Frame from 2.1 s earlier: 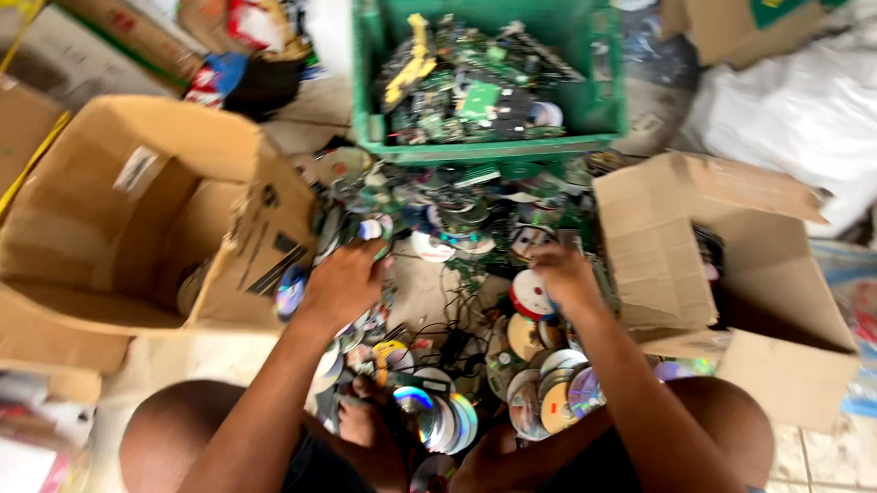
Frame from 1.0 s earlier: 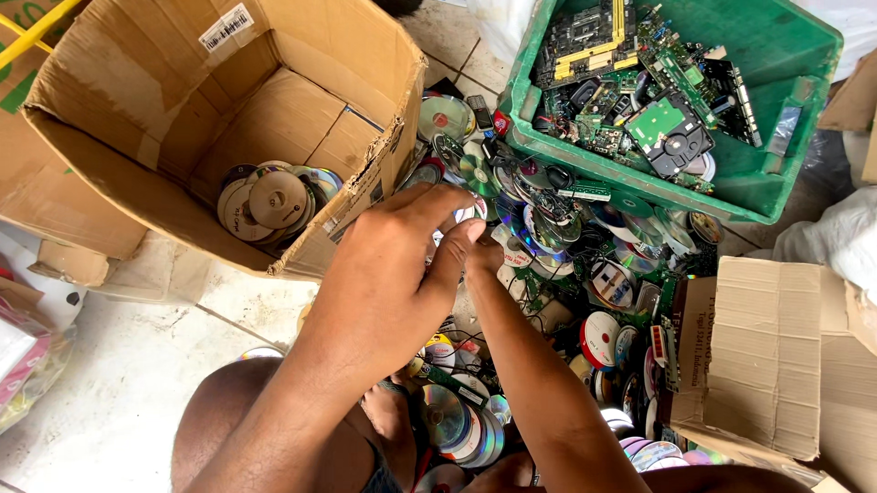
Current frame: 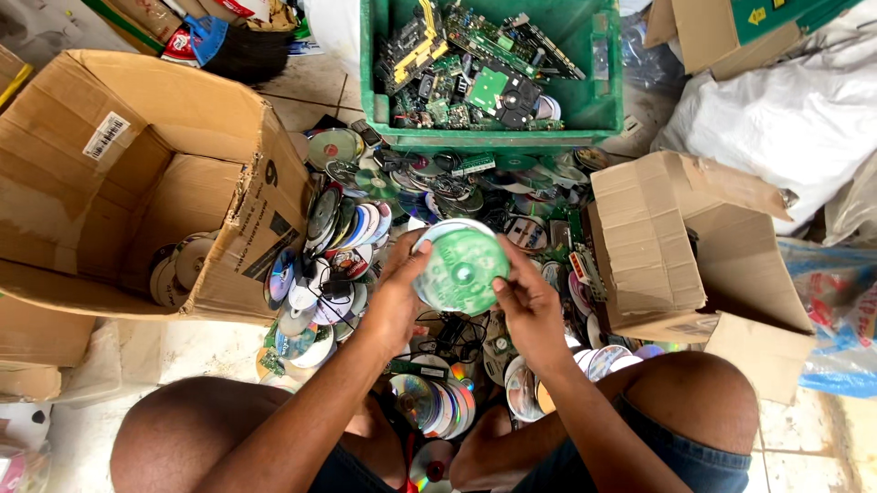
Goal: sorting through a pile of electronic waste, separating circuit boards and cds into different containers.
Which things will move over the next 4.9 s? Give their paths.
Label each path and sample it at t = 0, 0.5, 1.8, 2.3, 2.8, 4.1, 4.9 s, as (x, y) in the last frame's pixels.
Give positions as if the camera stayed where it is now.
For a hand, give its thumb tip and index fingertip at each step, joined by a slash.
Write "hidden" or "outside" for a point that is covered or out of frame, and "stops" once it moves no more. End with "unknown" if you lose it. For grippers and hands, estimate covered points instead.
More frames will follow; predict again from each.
green-labelled CD stack: (462, 270) (481, 284) (442, 298) (480, 261) (476, 261) (746, 268) hidden
left hand: (424, 244)/(434, 234) (453, 293)/(459, 269) (437, 268)/(428, 261) (413, 229)/(416, 220) (443, 264)/(444, 261) unknown
right hand: (499, 282)/(504, 238) (519, 273)/(517, 242) (471, 324)/(472, 311) (467, 300)/(473, 282) (468, 295)/(470, 282) (747, 286)/(750, 286) (662, 253)/(663, 259)

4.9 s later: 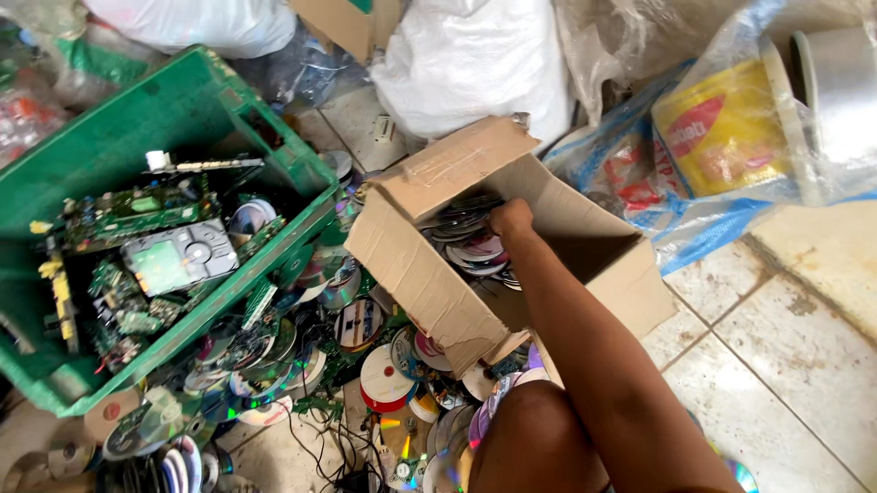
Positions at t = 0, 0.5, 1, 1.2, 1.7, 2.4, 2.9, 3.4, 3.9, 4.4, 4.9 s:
right hand: (494, 222)/(501, 223) (385, 276)/(368, 276) outside outside outside outside outside outside outside outside outside

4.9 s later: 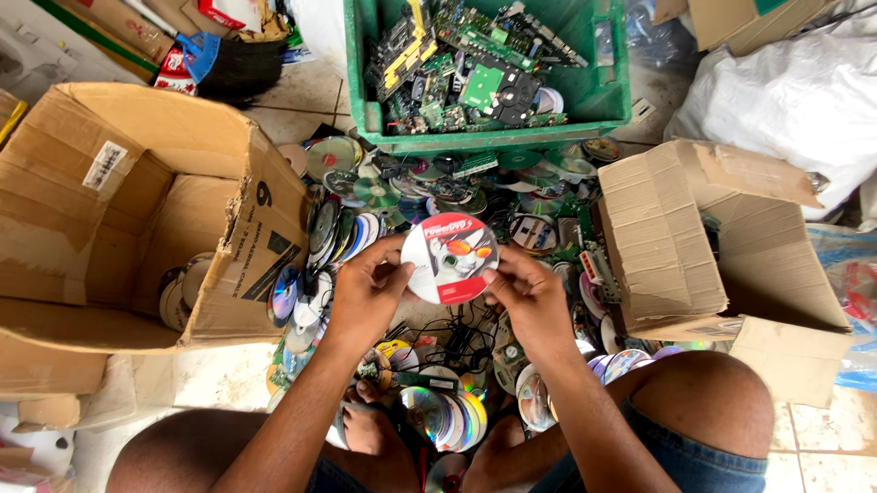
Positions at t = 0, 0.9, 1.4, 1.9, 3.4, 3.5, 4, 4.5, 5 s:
red and white PowerDVD disc: (449, 259) (717, 241) hidden hidden hidden hidden hidden hidden hidden
white Max-Pro disc with purple underside: hidden hidden hidden hidden hidden hidden (414, 241) (417, 224) (399, 289)
right hand: (485, 276)/(489, 246) (749, 259)/(751, 258) (697, 217)/(697, 228) (726, 219)/(726, 219) (418, 250)/(415, 254) (419, 233)/(416, 241) (438, 254)/(429, 255) (454, 262)/(453, 269) (432, 331)/(419, 321)

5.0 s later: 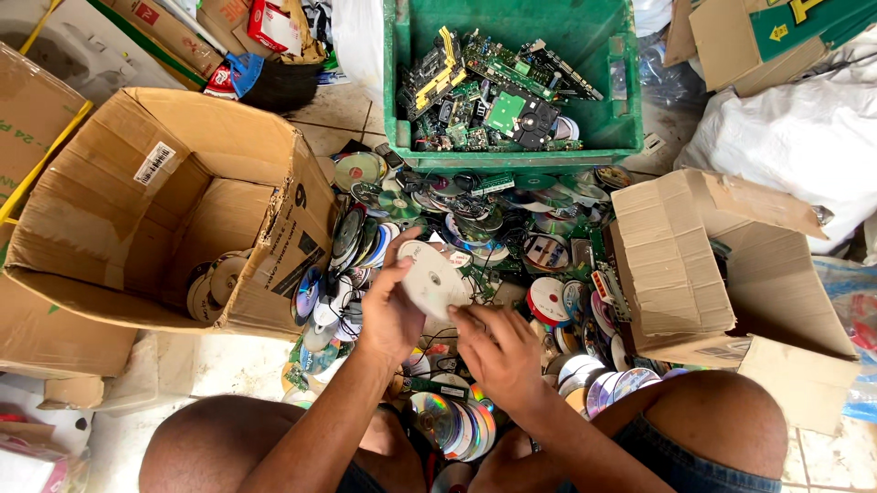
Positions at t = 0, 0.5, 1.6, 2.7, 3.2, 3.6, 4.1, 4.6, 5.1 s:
white Max-Pro disc with purple underside: (434, 281) (452, 310) (463, 309) (762, 277) hidden hidden hidden hidden hidden
left hand: (408, 266)/(421, 233) (420, 265)/(466, 273) (434, 257)/(483, 269) unknown
right hand: (461, 322)/(452, 310) (437, 363)/(465, 279) (492, 305)/(495, 267) (793, 287)/(807, 282) (726, 251)/(729, 262) (736, 260)/(728, 261) (687, 232)/(679, 217) (465, 316)/(451, 315) (451, 326)/(444, 320)

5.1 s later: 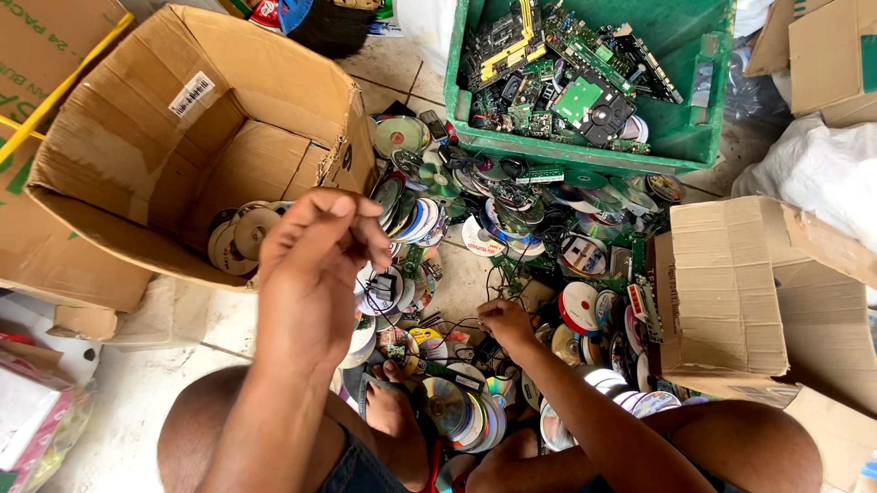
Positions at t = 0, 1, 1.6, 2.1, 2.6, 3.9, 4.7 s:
white Max-Pro DVD stack: hidden (422, 222) (487, 230) (532, 264) (528, 276) (552, 294) (537, 262)
left hand: (340, 206)/(371, 207) (325, 168)/(347, 180) (371, 172)/(388, 182) (498, 241)/(500, 238) (485, 261)/(500, 227) (523, 315)/(529, 301) (526, 283)/(524, 263)
right hand: (485, 318)/(477, 310) (427, 227)/(425, 231) (500, 230)/(499, 229) (570, 273)/(583, 231) (533, 328)/(581, 254) (605, 286)/(603, 263) (575, 300)/(597, 255)

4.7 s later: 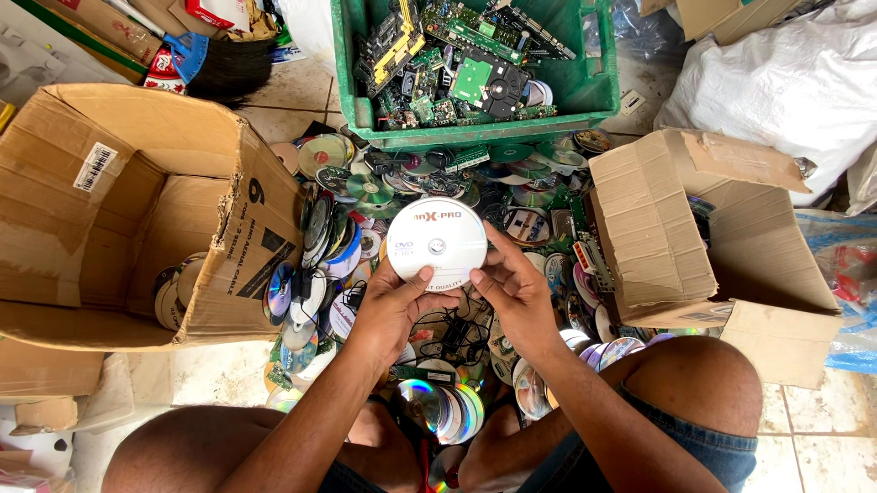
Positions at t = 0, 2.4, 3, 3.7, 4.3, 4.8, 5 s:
white disc with grey markings: hidden hidden hidden hidden (361, 246) (374, 249) (421, 261)
right hand: (479, 273)/(490, 225) (679, 197)/(671, 190) (438, 287)/(440, 281) (357, 256)/(363, 255) (367, 244)/(369, 245) (403, 234)/(407, 218) (454, 247)/(455, 229)

